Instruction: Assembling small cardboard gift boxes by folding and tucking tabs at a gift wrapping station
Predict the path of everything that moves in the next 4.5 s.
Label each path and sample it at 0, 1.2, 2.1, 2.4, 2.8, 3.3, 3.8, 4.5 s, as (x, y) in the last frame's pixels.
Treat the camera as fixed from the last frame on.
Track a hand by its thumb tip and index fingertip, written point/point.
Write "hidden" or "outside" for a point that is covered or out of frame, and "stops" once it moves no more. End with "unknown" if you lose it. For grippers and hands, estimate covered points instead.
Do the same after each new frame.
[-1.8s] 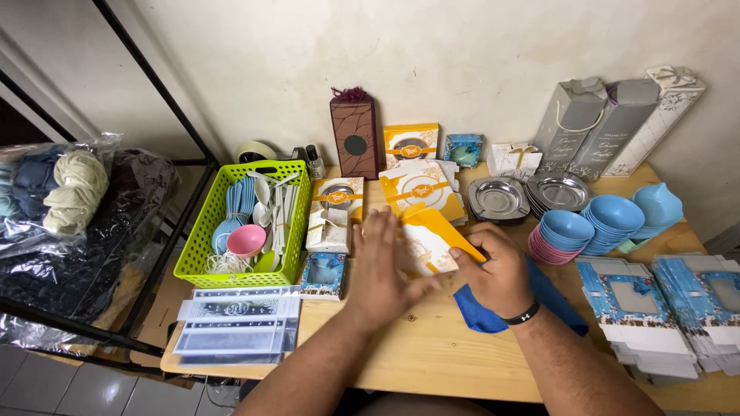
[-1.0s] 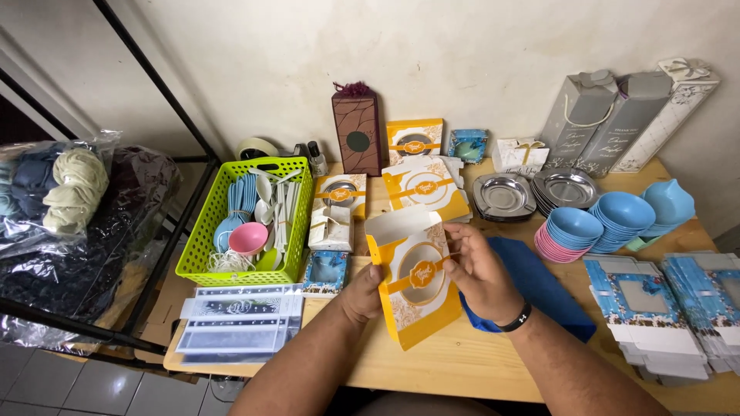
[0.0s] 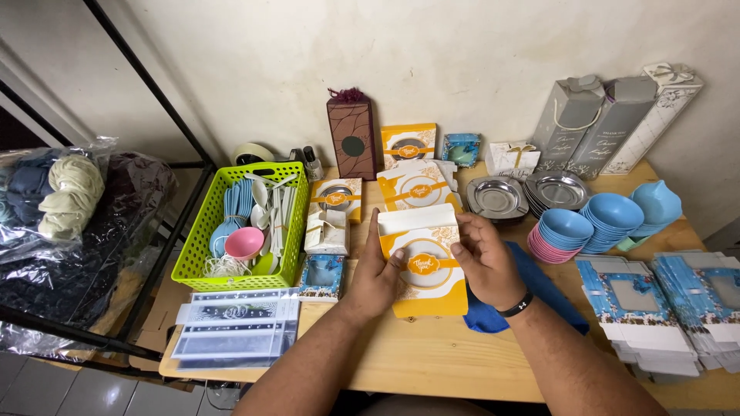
orange and white cardboard gift box: (423, 261) (425, 284) (436, 302) (433, 299) (435, 297) (425, 258) (422, 239) (419, 236)
left hand: (403, 248)/(376, 205) (389, 246)/(397, 240) (391, 258)/(391, 268) (391, 255)/(393, 264) (392, 253)/(391, 263) (381, 249)/(382, 208) (427, 281)/(401, 218) (421, 273)/(393, 211)
right hand: (454, 244)/(455, 215) (456, 256)/(459, 262) (467, 251)/(469, 264) (470, 247)/(475, 266) (468, 243)/(476, 264) (471, 234)/(469, 246) (448, 265)/(438, 256) (449, 277)/(441, 261)

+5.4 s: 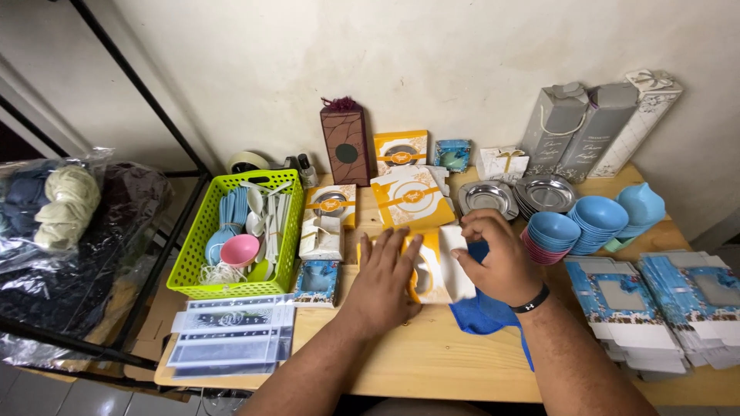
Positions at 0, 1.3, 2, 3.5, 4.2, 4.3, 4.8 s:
orange and white cardboard gift box: (421, 266) (433, 309) (417, 229) (418, 279) (424, 273) (423, 269) (435, 279)
left hand: (416, 306)/(419, 236) (437, 317)/(443, 243) (390, 246)/(360, 217) (398, 251)/(399, 240) (384, 274)/(391, 234) (368, 292)/(411, 237) (431, 348)/(433, 244)
right hand: (457, 249)/(464, 235) (449, 246)/(448, 259) (480, 230)/(474, 233) (443, 239)/(434, 241) (455, 249)/(461, 240) (463, 253)/(471, 249) (461, 270)/(462, 240)

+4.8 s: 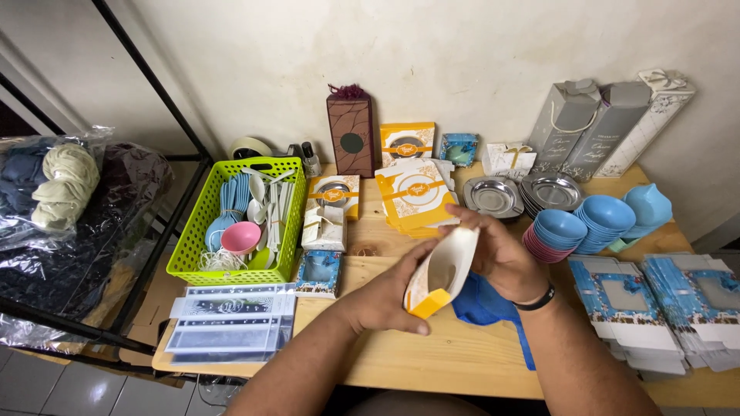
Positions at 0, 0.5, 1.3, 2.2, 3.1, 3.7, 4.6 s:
orange and white cardboard gift box: (442, 273) (420, 235) (419, 261) (429, 290) (419, 270) (414, 320) (448, 317)
left hand: (436, 342)/(440, 238) (441, 281)/(385, 214) (383, 241)/(386, 210) (394, 254)/(390, 260) (389, 238)/(400, 228) (403, 254)/(393, 280) (401, 265)/(414, 277)
right hand: (468, 265)/(470, 235) (429, 260)/(454, 239) (461, 244)/(449, 226) (468, 246)/(459, 254) (464, 243)/(458, 251) (457, 281)/(456, 296) (464, 262)/(453, 270)

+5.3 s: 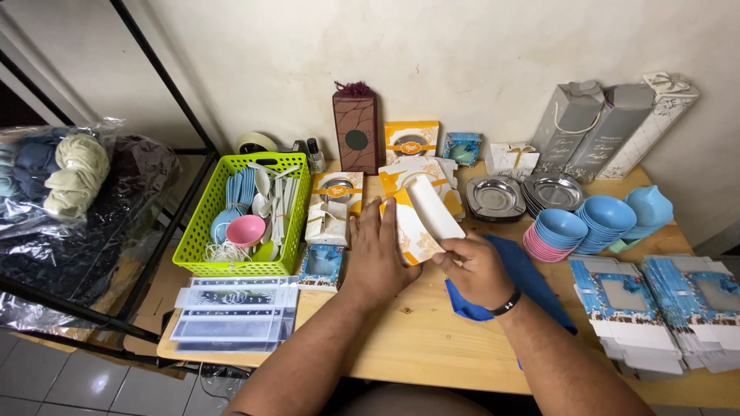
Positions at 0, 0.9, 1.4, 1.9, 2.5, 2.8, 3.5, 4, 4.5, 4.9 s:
orange and white cardboard gift box: (419, 224) (422, 240) (435, 261) (433, 259) (422, 262) (414, 275) (421, 269) (428, 251) stops
left hand: (424, 263)/(389, 201) (422, 280)/(410, 211) (427, 303)/(432, 231) (432, 303)/(429, 227) (424, 303)/(429, 221) (418, 308)/(438, 237) (415, 293)/(430, 242) (454, 287)/(432, 218) (448, 283)/(430, 219) (450, 282)/(431, 216)
right hand: (436, 256)/(441, 249) (458, 241)/(449, 230) (466, 240)/(451, 216) (458, 239)/(455, 214) (467, 253)/(452, 227) (438, 281)/(435, 231) (449, 257)/(451, 263) (462, 244)/(455, 259) (464, 248)/(448, 252) (456, 251)/(451, 232)

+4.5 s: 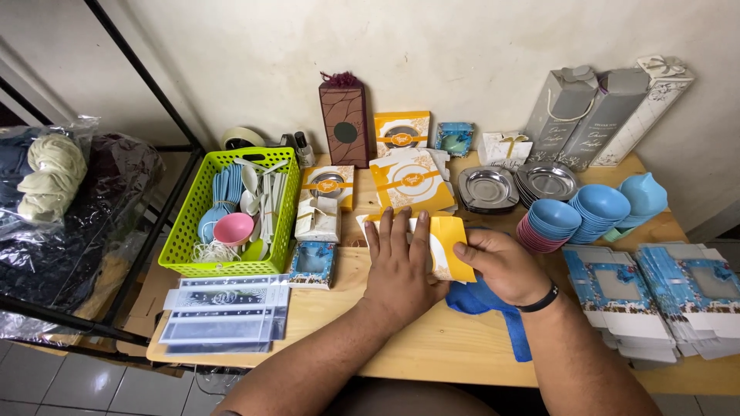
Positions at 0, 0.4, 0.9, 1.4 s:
right hand: (458, 241)/(441, 245) (449, 244)/(444, 225) (447, 247)/(446, 241) (458, 254)/(452, 237)

